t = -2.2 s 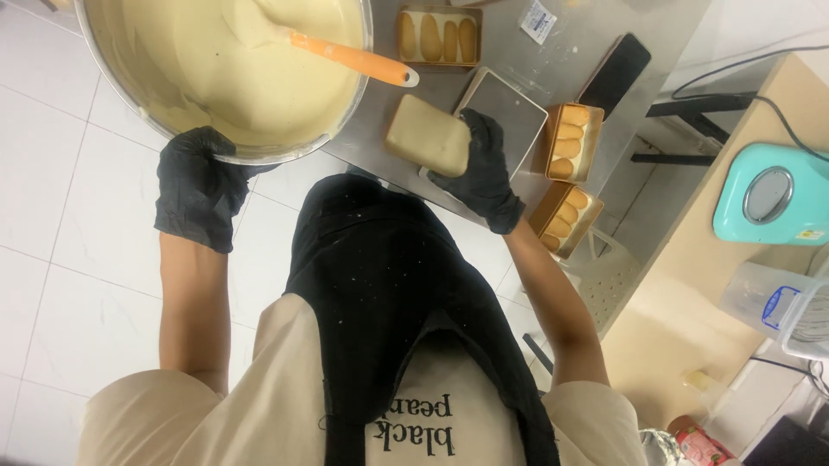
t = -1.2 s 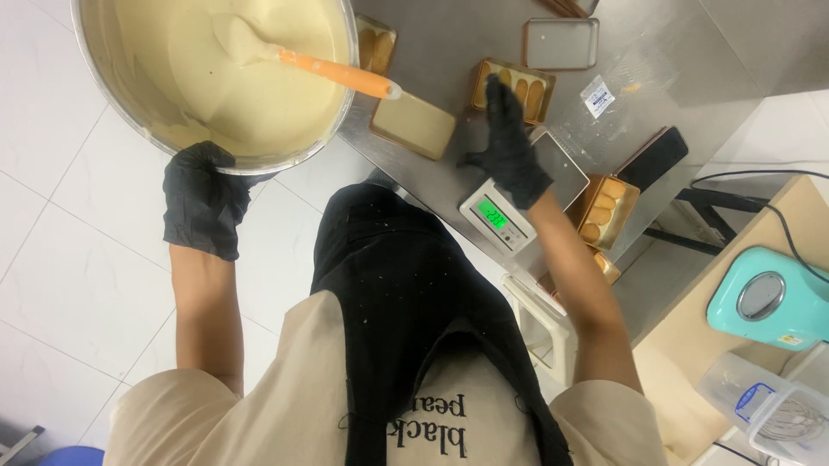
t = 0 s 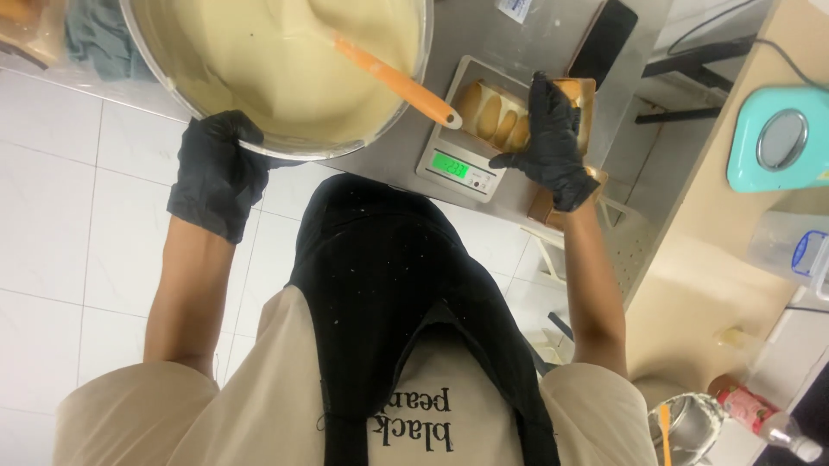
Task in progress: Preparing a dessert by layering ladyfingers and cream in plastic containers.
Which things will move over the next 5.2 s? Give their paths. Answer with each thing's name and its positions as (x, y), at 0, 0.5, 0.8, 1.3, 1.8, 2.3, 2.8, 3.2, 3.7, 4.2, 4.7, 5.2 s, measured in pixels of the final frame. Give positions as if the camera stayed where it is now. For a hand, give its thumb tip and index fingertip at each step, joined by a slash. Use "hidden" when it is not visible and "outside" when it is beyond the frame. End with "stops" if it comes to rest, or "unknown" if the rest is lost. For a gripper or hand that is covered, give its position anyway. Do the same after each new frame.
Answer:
large steel bowl of cream: (278, 45) (419, 83) (439, 95) (461, 86) (503, 71) (512, 73) (504, 77) (497, 72) (498, 72) (499, 75) (499, 74) (505, 80)
orange-handled spatula: (369, 62) (369, 62) (369, 62) (369, 62) (579, 105) (565, 142) (575, 166) (544, 172) (535, 166) (567, 167) (535, 168) (556, 158)
gold dessert container: (495, 116) (550, 198) stops
left hand: (252, 128)/(240, 108) (358, 125)/(357, 111) (378, 131)/(377, 123) (400, 99)/(394, 82) (431, 64)/(436, 15) (434, 62)/(442, 17) (435, 59)/(438, 42) (426, 54)/(429, 36) (428, 55)/(431, 44) (435, 48)/(429, 51) (435, 52)/(426, 55) (440, 58)/(436, 66)
right hand: (493, 166)/(539, 82) (511, 216)/(513, 208) (480, 196)/(483, 197) (545, 184)/(517, 180) (590, 150)/(589, 132) (581, 203)/(581, 188) (581, 222)/(581, 205) (565, 237)/(565, 216) (561, 234)/(558, 212) (576, 225)/(577, 204) (553, 228)/(553, 208) (566, 218)/(569, 199)

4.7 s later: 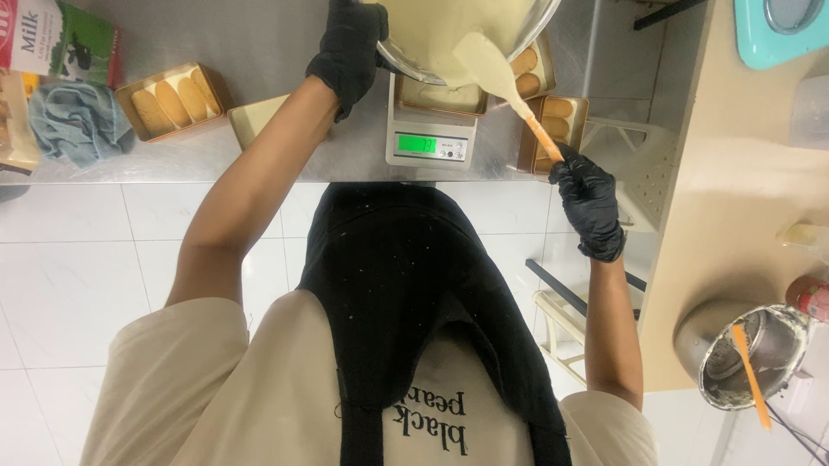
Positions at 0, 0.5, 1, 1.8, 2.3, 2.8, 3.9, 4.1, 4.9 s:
large steel bowl of cream: (456, 21) (463, 24) (462, 20) (466, 13) (454, 10) (461, 10) (460, 13) (458, 15) (467, 5)
orange-handled spatula: (521, 107) (538, 88) (534, 116) (506, 116) (506, 124) (493, 115) (529, 115) (534, 120) (523, 115)
left hand: (383, 20)/(375, 26) (389, 24)/(387, 33) (384, 19)/(380, 28) (383, 3)/(381, 19) (363, 3)/(363, 16) outside/(383, 18) (382, 13)/(380, 24) (376, 4)/(376, 22) (395, 9)/(390, 18)
right hand: (562, 169)/(556, 147) (572, 153)/(570, 132) (579, 180)/(575, 155) (536, 176)/(540, 153) (545, 185)/(547, 163) (549, 167)/(547, 143) (585, 179)/(581, 155) (591, 186)/(587, 160) (586, 174)/(586, 147)

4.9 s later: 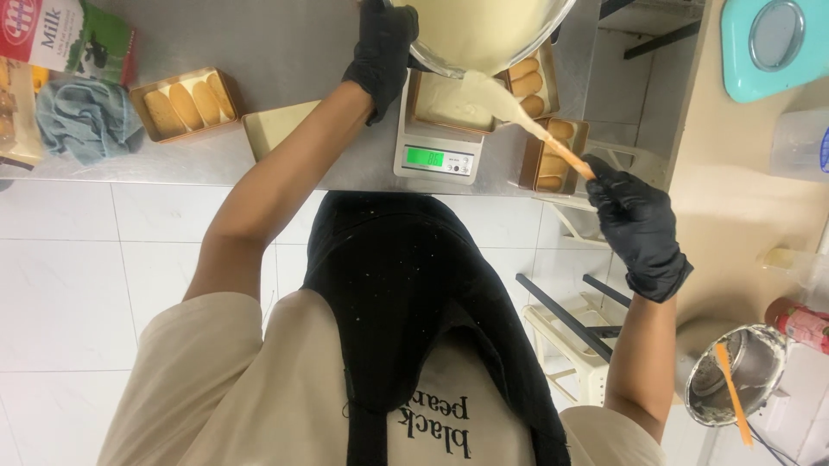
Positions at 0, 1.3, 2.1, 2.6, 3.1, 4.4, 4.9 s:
large steel bowl of cream: (482, 18) (431, 6) (286, 9) (292, 8) outside outside outside
orange-handled spatula: (534, 128) (487, 55) hidden hidden hidden hidden hidden
gold dessert container: (455, 102) (455, 102) (427, 89) (360, 72) (346, 63) (314, 80) (314, 80)
gold dessert container: (185, 105) (185, 105) (185, 105) (185, 105) (185, 105) (242, 106) (471, 108)
left hand: (410, 18)/(405, 26) (357, 22)/(352, 17) (264, 44)/(267, 34) (251, 14)/(255, 14) outside (267, 161)/(226, 65) (463, 124)/(477, 78)
right hand: (593, 188)/(594, 162) (564, 143)/(570, 98) (427, 142)/(453, 54) (364, 121)/(389, 36) (359, 105)/(375, 18) (441, 189)/(433, 160) (437, 215)/(420, 188)

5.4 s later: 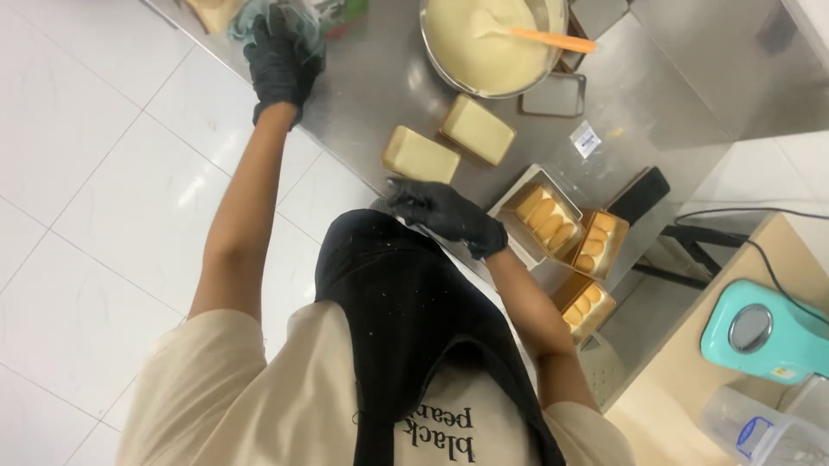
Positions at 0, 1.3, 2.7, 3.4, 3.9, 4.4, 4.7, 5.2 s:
large steel bowl of cream: (492, 32) (470, 87) (603, 216) (615, 218) (607, 217) (614, 223) (603, 213) (581, 194)
orange-handled spatula: (538, 36) hidden (589, 219) (581, 262) (601, 263) (590, 279) (575, 262) (566, 245)
light blue cloth: (275, 23) (341, 88) stops
left hand: (322, 62)/(292, 25) (424, 75)/(434, 73) (501, 170)/(519, 126) (512, 163)/(531, 130) (510, 159)/(522, 136) (523, 165)/(535, 144) (511, 154)/(520, 133) (491, 134)/(501, 112)
right hand: (398, 212)/(387, 182) (512, 313)/(512, 308) (597, 263)/(591, 258) (587, 319)/(585, 310) (599, 322)/(599, 312) (587, 338)/(589, 326) (574, 325)/(578, 312) (566, 306)/(570, 293)

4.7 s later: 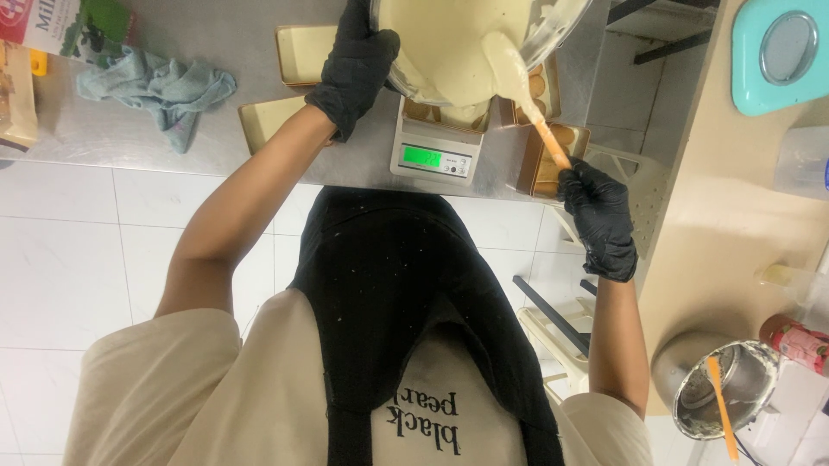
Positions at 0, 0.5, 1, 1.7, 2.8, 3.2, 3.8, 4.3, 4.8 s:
large steel bowl of cream: (474, 31) (437, 23) (441, 23) (452, 28) (443, 27) (452, 27) (447, 11) (447, 17) outside
orange-handled spatula: (531, 110) (516, 98) (524, 88) (536, 101) (538, 117) (569, 105) (499, 121) (530, 123) (559, 89)
left hand: (390, 39)/(385, 8) (354, 31)/outside (361, 31)/(354, 5) (373, 26)/(368, 19) (362, 22)/(357, 26) outside/(359, 17) (364, 4)/(364, 17) outside/(358, 16) outside
right hand: (564, 177)/(562, 161) (546, 162)/(545, 146) (552, 152)/(549, 139) (564, 163)/(561, 149) (575, 180)/(574, 160) (584, 172)/(589, 148) (526, 179)/(528, 158) (561, 176)/(563, 156) (593, 156)/(591, 137)

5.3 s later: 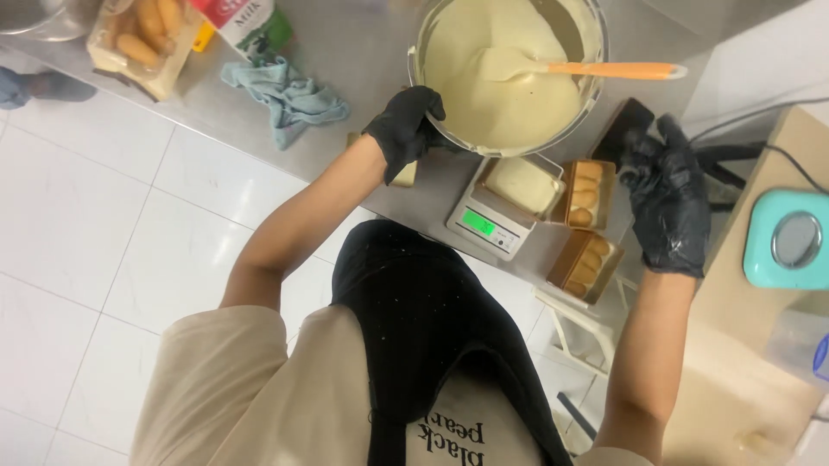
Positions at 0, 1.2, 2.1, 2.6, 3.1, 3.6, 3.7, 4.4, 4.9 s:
large steel bowl of cream: (508, 65) (377, 22) stops
gold dessert container: (523, 185) (523, 185) (523, 185) (523, 185) (534, 161) (498, 149) (495, 149) (516, 146) (525, 146)
light blue cloth: (285, 97) (278, 64) (301, 95) (310, 63) stops
left hand: (438, 100)/(438, 102) (303, 81)/(290, 68) (292, 105)/(287, 97) (507, 178)/(526, 95) (505, 187)/(526, 125) (473, 180)/(476, 122) (472, 180)/(472, 126) (490, 183)/(488, 110) (498, 183)/(508, 104)
right hand: (668, 154)/(656, 127) (330, 120)/(324, 112) (340, 127)/(333, 108) (549, 199)/(599, 159) (525, 196)/(556, 152) (506, 192)/(521, 142) (507, 192)/(523, 139) (528, 182)/(567, 113) (525, 191)/(559, 124)

